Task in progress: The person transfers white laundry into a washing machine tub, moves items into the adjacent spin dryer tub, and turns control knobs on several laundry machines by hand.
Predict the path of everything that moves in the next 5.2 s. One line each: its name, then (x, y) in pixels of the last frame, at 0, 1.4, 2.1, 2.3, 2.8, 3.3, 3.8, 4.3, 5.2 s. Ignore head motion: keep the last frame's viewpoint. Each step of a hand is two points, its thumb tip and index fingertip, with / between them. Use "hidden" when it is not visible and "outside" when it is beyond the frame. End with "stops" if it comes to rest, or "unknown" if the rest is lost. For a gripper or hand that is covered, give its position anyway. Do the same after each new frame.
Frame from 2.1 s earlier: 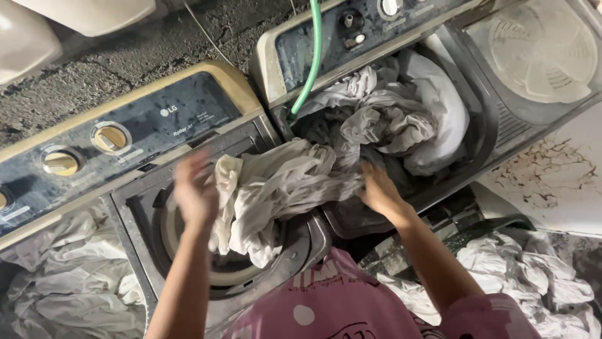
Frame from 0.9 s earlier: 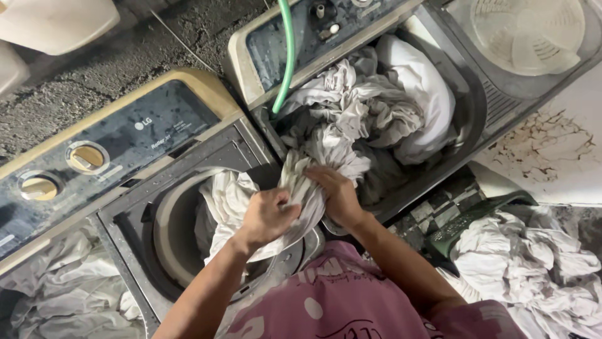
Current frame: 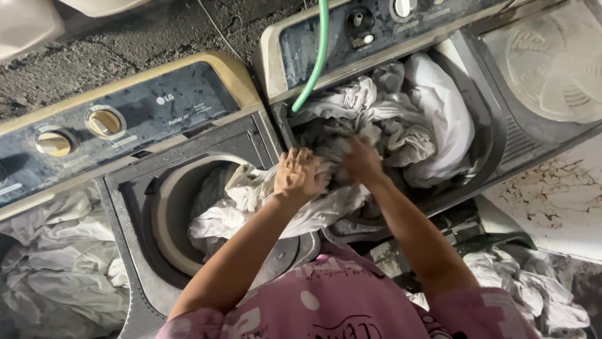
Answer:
wet white sheet bundle: (292, 193) (325, 180) (313, 192) (323, 180) (309, 188) (279, 184) (234, 188) (264, 194) (227, 190)
left hand: (324, 177)/(316, 165) (317, 189)/(305, 181) (339, 179)/(323, 174) (311, 164)/(300, 166) (221, 174)/(210, 171) (332, 164)/(326, 152) (122, 239)/(127, 242) (233, 248)/(209, 206) (178, 255)/(145, 228)
right hand: (348, 155)/(351, 142) (398, 142)/(409, 144) (356, 155)/(358, 152) (388, 149)/(396, 149) (412, 159)/(431, 156) (348, 186)/(335, 174) (217, 232)/(204, 209) (313, 168)/(328, 132) (163, 226)/(181, 207)

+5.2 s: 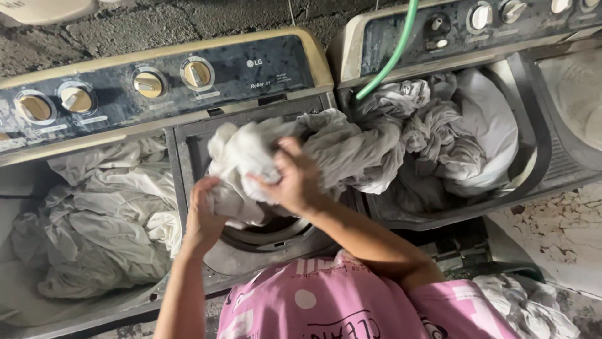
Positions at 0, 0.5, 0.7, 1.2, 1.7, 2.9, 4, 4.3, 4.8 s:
wet white sheet bundle: (301, 158) (331, 161) (337, 163) (344, 162) (343, 149) (348, 166) (328, 175) (335, 179) (335, 184)
left hand: (236, 214)/(213, 182) (281, 198)/(262, 187) (279, 205)/(266, 200) (292, 212)/(270, 163) (300, 206)/(298, 181) (348, 168)/(338, 173) (380, 149)/(365, 113) (369, 158)/(358, 149) (312, 159)/(312, 153)
right hand: (248, 176)/(268, 162) (414, 123)/(423, 121) (406, 139)/(407, 142) (396, 152)/(389, 148) (302, 169)/(309, 173) (380, 165)/(369, 174) (368, 149)/(357, 158) (387, 162)/(376, 163) (385, 179)/(376, 177)

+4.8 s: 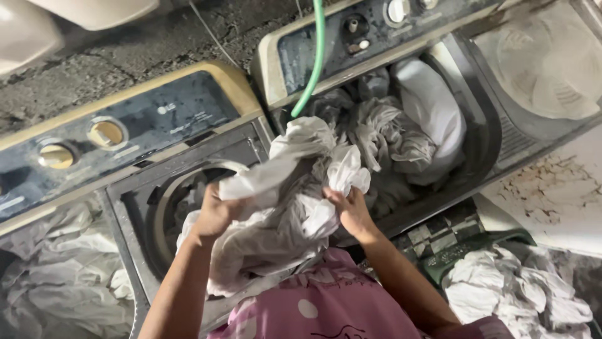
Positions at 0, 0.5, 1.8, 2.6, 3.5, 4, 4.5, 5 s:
wet white sheet bundle: (282, 207) (277, 196) (279, 180) (281, 177) (279, 178) (307, 198) (288, 195) (278, 201)
left hand: (249, 190)/(251, 181) (203, 222)/(191, 235) (237, 235)/(228, 215) (309, 160)/(296, 153) (342, 138)/(338, 126) (341, 177)/(339, 158) (244, 186)/(236, 157) (344, 171)/(331, 140)
right hand: (335, 191)/(328, 189) (328, 185)/(345, 157) (270, 221)/(268, 208) (348, 135)/(359, 133) (365, 170)/(364, 180) (362, 182)/(355, 169) (266, 211)/(271, 205) (350, 234)/(335, 214)

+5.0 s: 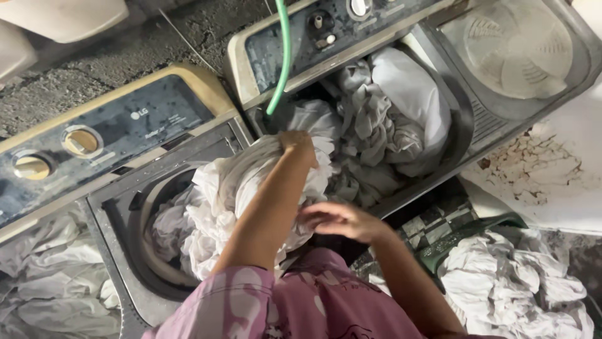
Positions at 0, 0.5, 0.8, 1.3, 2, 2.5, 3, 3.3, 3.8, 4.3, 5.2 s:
wet white sheet bundle: (254, 202) (261, 200) (252, 197) (259, 196) (265, 203) (239, 219) (243, 216) (236, 209) (247, 201) (241, 221) (278, 137)
left hand: (317, 167)/(302, 138) (280, 218)/(273, 199) (286, 219)/(272, 168) (327, 172)/(309, 152) (321, 174)/(310, 160) (231, 202)/(223, 183) (271, 173)/(255, 139) (315, 190)/(308, 158) (297, 204)/(295, 158) (169, 253)/(147, 242) (114, 210)/(138, 212)
right hand: (319, 228)/(306, 211) (315, 174)/(315, 132) (295, 179)/(291, 150) (329, 190)/(326, 177) (322, 189)/(321, 171) (293, 198)/(282, 176) (350, 176)/(342, 147) (331, 161)/(336, 147) (343, 152)/(342, 145) (358, 160)/(359, 124) (370, 105)/(385, 92)

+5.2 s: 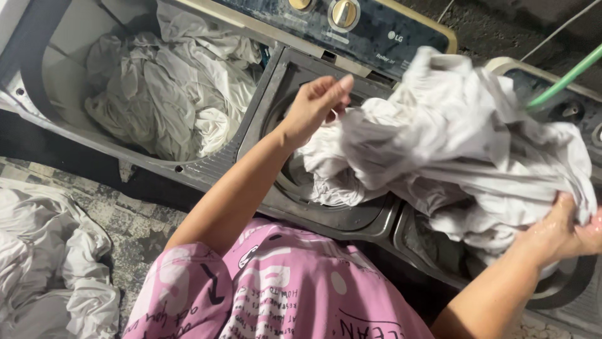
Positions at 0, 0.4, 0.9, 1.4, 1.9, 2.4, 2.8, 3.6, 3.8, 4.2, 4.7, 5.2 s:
wet white sheet bundle: (442, 151) (406, 160) (388, 145) (383, 142) (404, 142) (380, 151) (394, 154) (359, 147) (347, 147) (361, 155) (368, 159) (370, 156)
left hand: (341, 86)/(336, 102) (339, 179)/(332, 146) (329, 138)/(327, 104) (306, 160)/(309, 148) (403, 154)/(416, 117) (431, 183)/(444, 154) (391, 181)/(390, 157) (475, 178)/(478, 148) (448, 187)/(441, 167) (481, 187)/(452, 181) (451, 175)/(447, 176) (440, 136)/(445, 140)
right hand: (556, 200)/(582, 203) (477, 212)/(507, 203) (492, 185)/(509, 177) (364, 137)/(376, 124) (408, 188)/(416, 171) (424, 194)/(443, 181) (436, 195)/(450, 180) (447, 178)/(416, 173) (437, 187)/(415, 179) (451, 190)/(451, 184) (460, 220)/(449, 212) (442, 181)/(451, 178)

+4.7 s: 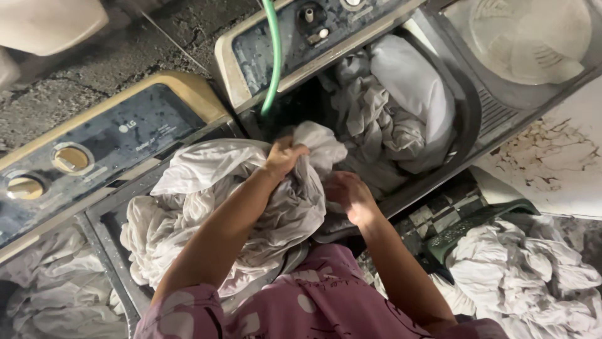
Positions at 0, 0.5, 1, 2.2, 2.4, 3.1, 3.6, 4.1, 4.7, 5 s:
wet white sheet bundle: (235, 207) (232, 205) (232, 198) (225, 203) (217, 200) (241, 209) (241, 213) (232, 211) (241, 210) (240, 207)
left hand: (303, 149)/(304, 149) (253, 144)/(263, 140) (240, 139)/(256, 133) (202, 169)/(202, 156) (196, 147)/(204, 145) (351, 131)/(315, 111) (313, 155)/(306, 144) (303, 148)/(306, 153) (318, 131)/(325, 132) (310, 140)/(319, 128)
right hand: (341, 175)/(334, 172) (310, 152)/(314, 142) (356, 142)/(353, 132) (298, 136)/(276, 147) (307, 138)/(292, 139) (320, 181)/(315, 158) (344, 182)/(341, 168) (325, 136)/(309, 132) (327, 154)/(323, 139) (329, 140)/(324, 133)

